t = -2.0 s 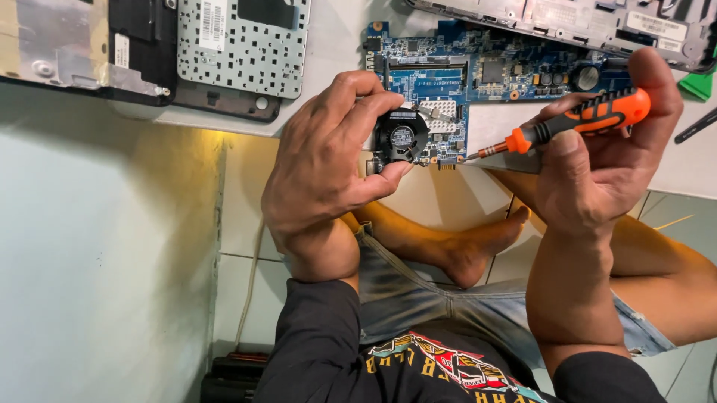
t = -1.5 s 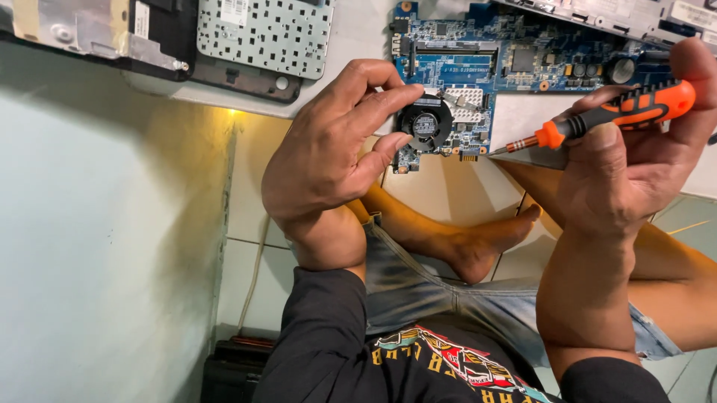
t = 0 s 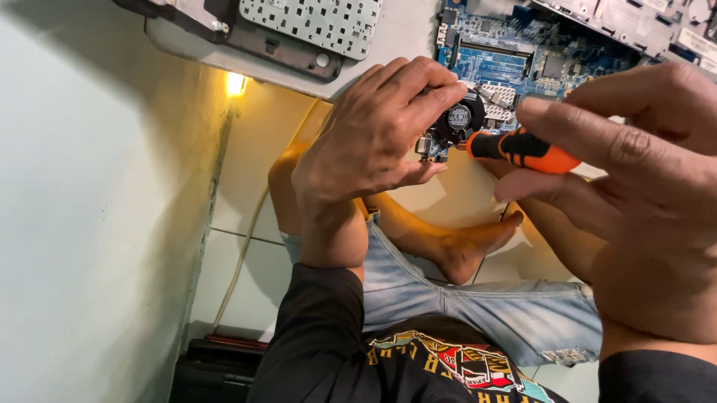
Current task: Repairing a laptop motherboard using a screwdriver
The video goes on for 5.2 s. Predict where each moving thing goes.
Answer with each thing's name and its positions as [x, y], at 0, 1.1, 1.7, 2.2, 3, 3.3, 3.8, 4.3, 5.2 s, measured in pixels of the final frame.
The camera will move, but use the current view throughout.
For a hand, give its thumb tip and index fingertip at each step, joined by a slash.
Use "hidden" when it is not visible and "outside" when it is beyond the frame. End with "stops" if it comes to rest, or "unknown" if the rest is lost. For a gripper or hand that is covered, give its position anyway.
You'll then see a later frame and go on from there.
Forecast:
orange and black screwdriver: [518, 149] [515, 130] [491, 143] [506, 142] [476, 145] [501, 136] [494, 114] outside [497, 305]
blue laptop motherboard with fan: [529, 69] [521, 63] [522, 62] [521, 60] [524, 62] [523, 56] [516, 42] [551, 40] [551, 40]
left hand: [446, 170]/[461, 89] [425, 152]/[453, 93] [428, 161]/[447, 97] [427, 152]/[450, 94] [427, 158]/[450, 99] [426, 155]/[453, 95] [451, 146]/[453, 73] [478, 132]/[468, 90] [529, 281]/[522, 293]
right hand: [493, 183]/[532, 102] [496, 148]/[516, 118] [488, 161]/[502, 133] [485, 161]/[513, 114] [494, 143]/[495, 143] [478, 161]/[497, 140] [510, 126]/[495, 97] outside [684, 274]/[671, 275]

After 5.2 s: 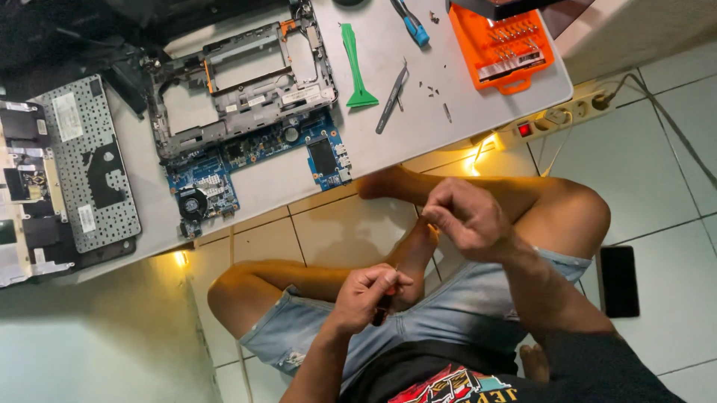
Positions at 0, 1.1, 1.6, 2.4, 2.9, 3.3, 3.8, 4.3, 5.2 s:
orange and black screwdriver: [384, 305] hidden hidden [371, 269] [368, 268] [365, 269] [337, 285] [277, 163] [166, 180]
small metal screwdriver bit: hidden [456, 89] [465, 98] [460, 106] [460, 106] [460, 106] [460, 106] [460, 106] hidden
small metal screwdriver bit: [447, 112] [447, 112] [417, 168] [366, 263] [365, 269] [337, 276] [302, 284] [254, 208] [173, 213]
left hand: [394, 272]/[411, 283] [384, 286]/[398, 294] [382, 279]/[394, 284] [378, 270]/[381, 255] [370, 274]/[367, 261] [366, 273]/[364, 262] [328, 278]/[331, 263] [215, 221]/[196, 216] [227, 204]/[214, 198]
right hand: [429, 210]/[433, 214] [468, 100]/[480, 98] [473, 100]/[481, 99] [393, 251]/[387, 251] [395, 250]/[392, 250] [378, 260]/[372, 257] [380, 298]/[353, 229] [272, 176]/[270, 124] [170, 189]/[156, 152]

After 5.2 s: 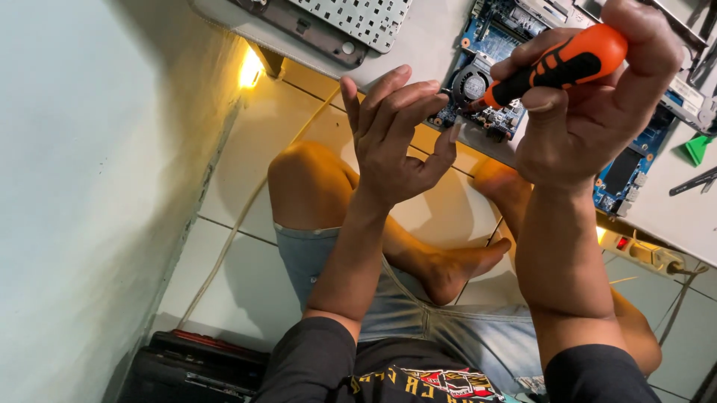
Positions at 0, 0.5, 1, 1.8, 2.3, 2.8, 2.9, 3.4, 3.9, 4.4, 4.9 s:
orange and black screwdriver: [549, 71] [556, 66] [544, 78] [532, 93] [534, 92] [534, 94] [535, 93] [543, 82] [551, 98] [553, 91] [533, 95]
left hand: [450, 123]/[445, 103] [450, 122]/[447, 101] [451, 120]/[446, 102] [453, 120]/[445, 102] [453, 121]/[445, 101] [453, 122]/[447, 102] [453, 122]/[448, 103] [454, 122]/[446, 104] [450, 124]/[446, 109] [435, 65]/[449, 45] [423, 52]/[446, 38]
right hand: [541, 89]/[610, 25] [553, 82]/[614, 18] [543, 97]/[611, 30] [536, 124]/[593, 63] [538, 123]/[595, 64] [542, 121]/[590, 69] [542, 122]/[591, 68] [582, 93]/[604, 45] [571, 155]/[574, 55] [606, 98]/[588, 39] [543, 132]/[568, 53]

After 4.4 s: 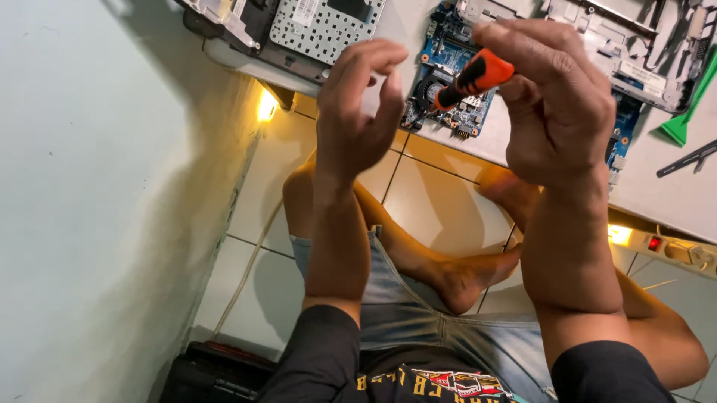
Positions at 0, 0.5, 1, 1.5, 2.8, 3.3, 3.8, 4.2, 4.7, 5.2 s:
orange and black screwdriver: [470, 81] [463, 87] [467, 81] [464, 86] [466, 79] [482, 76] [487, 70] [610, 76] [484, 254] [598, 198]
small metal screwdriver bit: hidden hidden hidden hidden hidden [418, 107] [420, 106] [493, 87] [448, 235] [522, 220]
left hand: [392, 76]/[402, 60] [381, 67]/[397, 54] [380, 66]/[395, 56] [381, 67]/[396, 55] [392, 75]/[409, 67] [417, 116]/[423, 98] [432, 105]/[424, 107] [427, 100]/[430, 101] [440, 105]/[434, 108] [445, 105]/[439, 103]
right hand: [508, 79]/[490, 38] [473, 115]/[487, 51] [508, 76]/[500, 37] [498, 85]/[491, 49] [503, 81]/[501, 34] [499, 86]/[522, 37] [501, 83]/[528, 25] [700, 78]/[697, 68] [501, 263]/[490, 249] [637, 215]/[650, 166]

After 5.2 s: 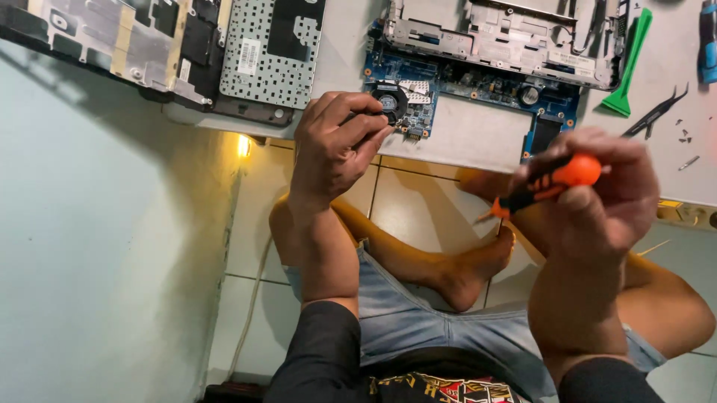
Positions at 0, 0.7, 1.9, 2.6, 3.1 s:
orange and black screwdriver: [540, 189] [490, 56] [426, 31] [440, 29] [536, 192]
small metal screwdriver bit: [478, 221] [429, 101] [384, 75] [393, 71] [456, 198]
left hand: [392, 125]/[385, 124] [393, 124]/[373, 89] [402, 98]/[369, 74] [404, 95]/[378, 68] [401, 97]/[380, 70]
right hand: [575, 200]/[580, 152] [517, 52]/[540, 7] [437, 37]/[460, 1] [452, 36]/outside [566, 216]/[606, 177]

